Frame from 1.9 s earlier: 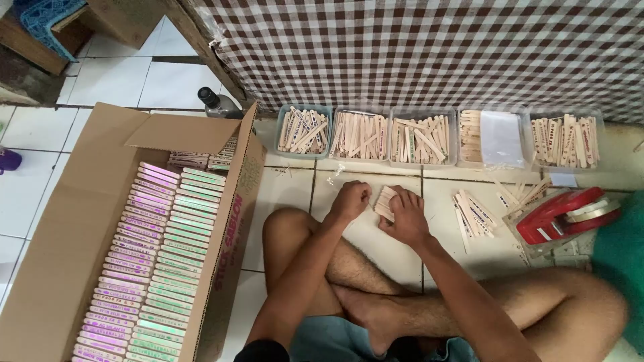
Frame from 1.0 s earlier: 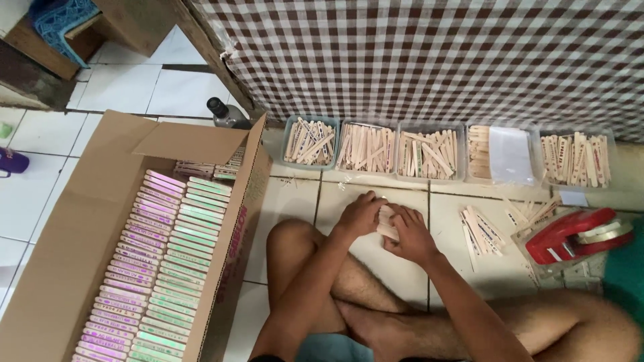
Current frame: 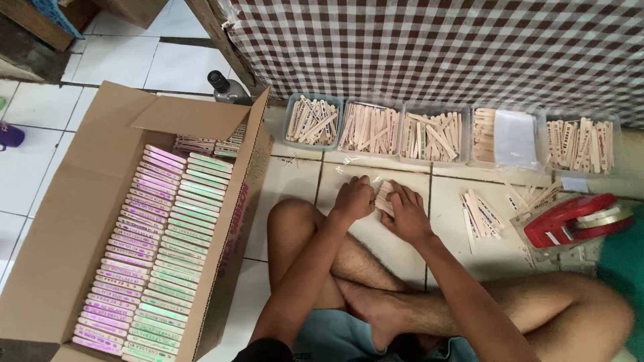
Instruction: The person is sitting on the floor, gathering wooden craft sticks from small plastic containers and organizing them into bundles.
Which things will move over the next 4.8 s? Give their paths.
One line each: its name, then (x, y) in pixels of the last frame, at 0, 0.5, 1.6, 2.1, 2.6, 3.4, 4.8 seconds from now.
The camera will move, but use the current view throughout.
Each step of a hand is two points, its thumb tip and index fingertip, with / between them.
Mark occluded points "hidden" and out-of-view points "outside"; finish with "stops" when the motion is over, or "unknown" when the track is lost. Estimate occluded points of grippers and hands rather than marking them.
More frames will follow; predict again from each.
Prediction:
small clear plastic bag: (353, 174) (355, 174) (366, 183) (363, 185) (359, 184) (366, 193) (376, 194)
left hand: (373, 204)/(369, 203) (373, 206)/(368, 204) (371, 202)/(367, 201) (372, 207)/(370, 209) (372, 211)/(383, 181) (372, 221)/(382, 183) (388, 209)/(380, 175)
right hand: (382, 211)/(389, 200) (381, 210)/(389, 201) (379, 210)/(388, 203) (376, 208)/(390, 198) (385, 223)/(395, 196) (399, 229)/(397, 191) (412, 193)/(409, 191)

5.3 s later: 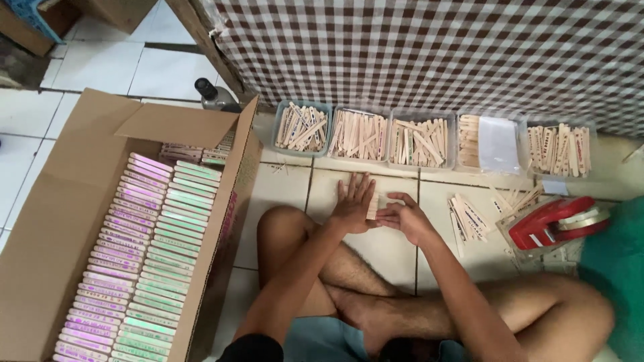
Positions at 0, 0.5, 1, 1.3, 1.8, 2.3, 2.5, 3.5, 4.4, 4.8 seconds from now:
bundle of wooden craft sticks: (368, 206) (365, 205) (367, 206) (365, 198) (370, 198) (371, 211) (371, 213) (380, 197) (379, 194) (379, 206)
small clear plastic bag: (365, 206) (365, 205) (367, 206) (366, 198) (372, 196) (372, 209) (372, 211) (383, 196) (381, 193) (381, 204)
left hand: (380, 222)/(372, 182) (379, 224)/(363, 181) (381, 223)/(368, 181) (378, 216)/(361, 170) (376, 217)/(362, 184) (372, 181)/(376, 192) (372, 186)/(376, 191) (383, 204)/(380, 198) (378, 193)/(380, 192) (378, 201)/(377, 199)
right hand: (390, 204)/(389, 196) (391, 198)/(391, 194) (390, 189)/(388, 182) (383, 207)/(390, 194) (386, 211)/(387, 190) (392, 194)/(390, 205) (391, 195)/(388, 204) (389, 198)/(395, 194) (412, 188)/(405, 189) (397, 210)/(398, 195)

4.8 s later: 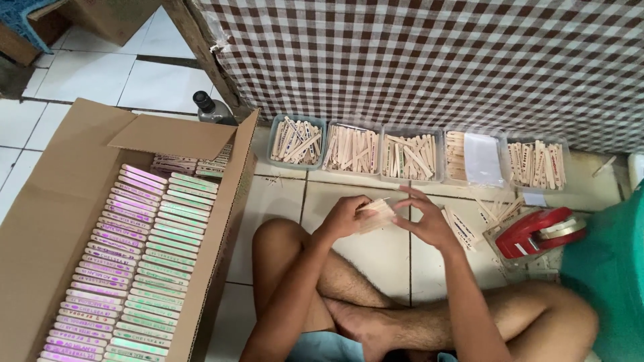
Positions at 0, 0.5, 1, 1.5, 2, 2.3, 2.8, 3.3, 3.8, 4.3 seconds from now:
bundle of wooden craft sticks: (374, 216) (371, 230) (372, 230) (367, 225) (368, 221) (368, 221) (375, 210) stops
small clear plastic bag: (376, 214) (373, 227) (373, 228) (368, 223) (369, 219) (369, 219) (376, 210) stops
left hand: (374, 212)/(372, 209) (374, 210)/(376, 219) (375, 207)/(378, 210) (379, 214)/(375, 207) (379, 212)/(376, 206) (377, 206)/(375, 202) (376, 221)/(375, 194) (367, 219)/(377, 198) stops
right hand: (393, 220)/(393, 206) (397, 238)/(404, 234) (391, 217)/(394, 222) (388, 211)/(389, 217) (382, 214)/(386, 219) (375, 220)/(381, 224) (410, 206)/(411, 212) (397, 161)/(402, 171) (397, 159)/(401, 165) (398, 155)/(410, 158)

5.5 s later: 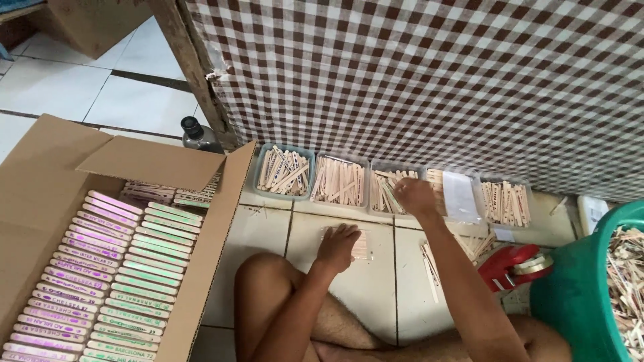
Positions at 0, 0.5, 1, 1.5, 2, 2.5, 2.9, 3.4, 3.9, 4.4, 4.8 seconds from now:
pair of printed craft sticks: hidden hidden hidden (399, 169) (401, 250) (382, 254) (380, 257) (378, 263) (391, 252) (377, 248) (381, 249)
right hand: (400, 190)/(398, 191) (384, 198)/(388, 199) (386, 196)/(392, 202) (396, 184)/(396, 184) (405, 257)/(400, 251) (390, 261)/(384, 258) (385, 261)/(381, 261) (384, 267)/(373, 263) (392, 258)/(391, 252) (372, 256)/(367, 250) (373, 251)/(374, 246)

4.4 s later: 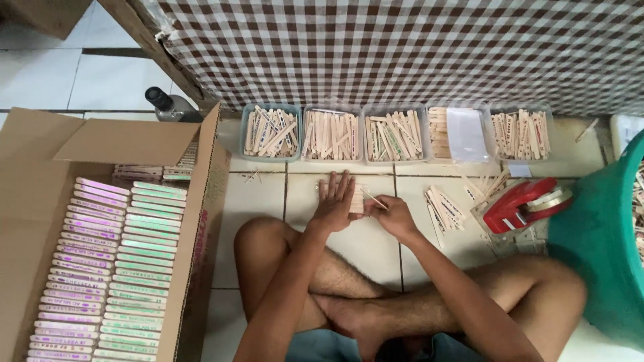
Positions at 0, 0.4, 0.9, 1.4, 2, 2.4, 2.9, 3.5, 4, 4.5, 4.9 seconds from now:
bundle of wooden craft sticks: (350, 199) (350, 196) (350, 205) (355, 210) stops
small clear plastic bag: (352, 199) (352, 196) (352, 205) (357, 210) stops
pair of printed craft sticks: (374, 203) (378, 204) (384, 210) (378, 204) (372, 201) (368, 201) (365, 200) stops
left hand: (362, 213)/(352, 179) (360, 209)/(352, 179) (359, 223)/(351, 188) (356, 229)/(357, 195) (356, 230)/(357, 194) (353, 232)/(356, 196) (354, 229)/(355, 190) (355, 230)/(356, 192) (351, 196)/(349, 188) stops
right hand: (369, 212)/(365, 206) (370, 207)/(372, 201) (385, 212)/(384, 216) (380, 210)/(381, 203) (373, 205)/(377, 205) (372, 202)/(374, 206) (373, 201)/(375, 204) (375, 199)/(376, 202) (370, 204)/(374, 205) stops

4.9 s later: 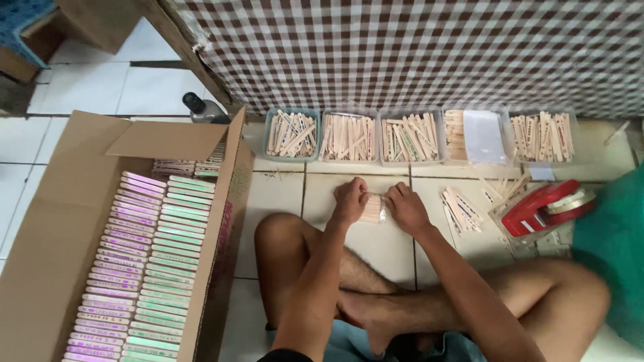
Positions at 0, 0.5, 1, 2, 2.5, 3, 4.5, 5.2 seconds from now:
left hand: (367, 195)/(364, 189) (370, 197)/(367, 193) (369, 196)/(365, 194) (372, 200)/(367, 198) (372, 200)/(369, 198) (375, 203)/(375, 195) (375, 231)/(378, 191) (372, 228)/(365, 191)
right hand: (384, 198)/(390, 199) (385, 205)/(391, 204) (390, 206)/(396, 207) (388, 202)/(394, 206) (386, 204)/(384, 207) (389, 203)/(384, 204) (379, 198)/(378, 189) (378, 197)/(381, 189)

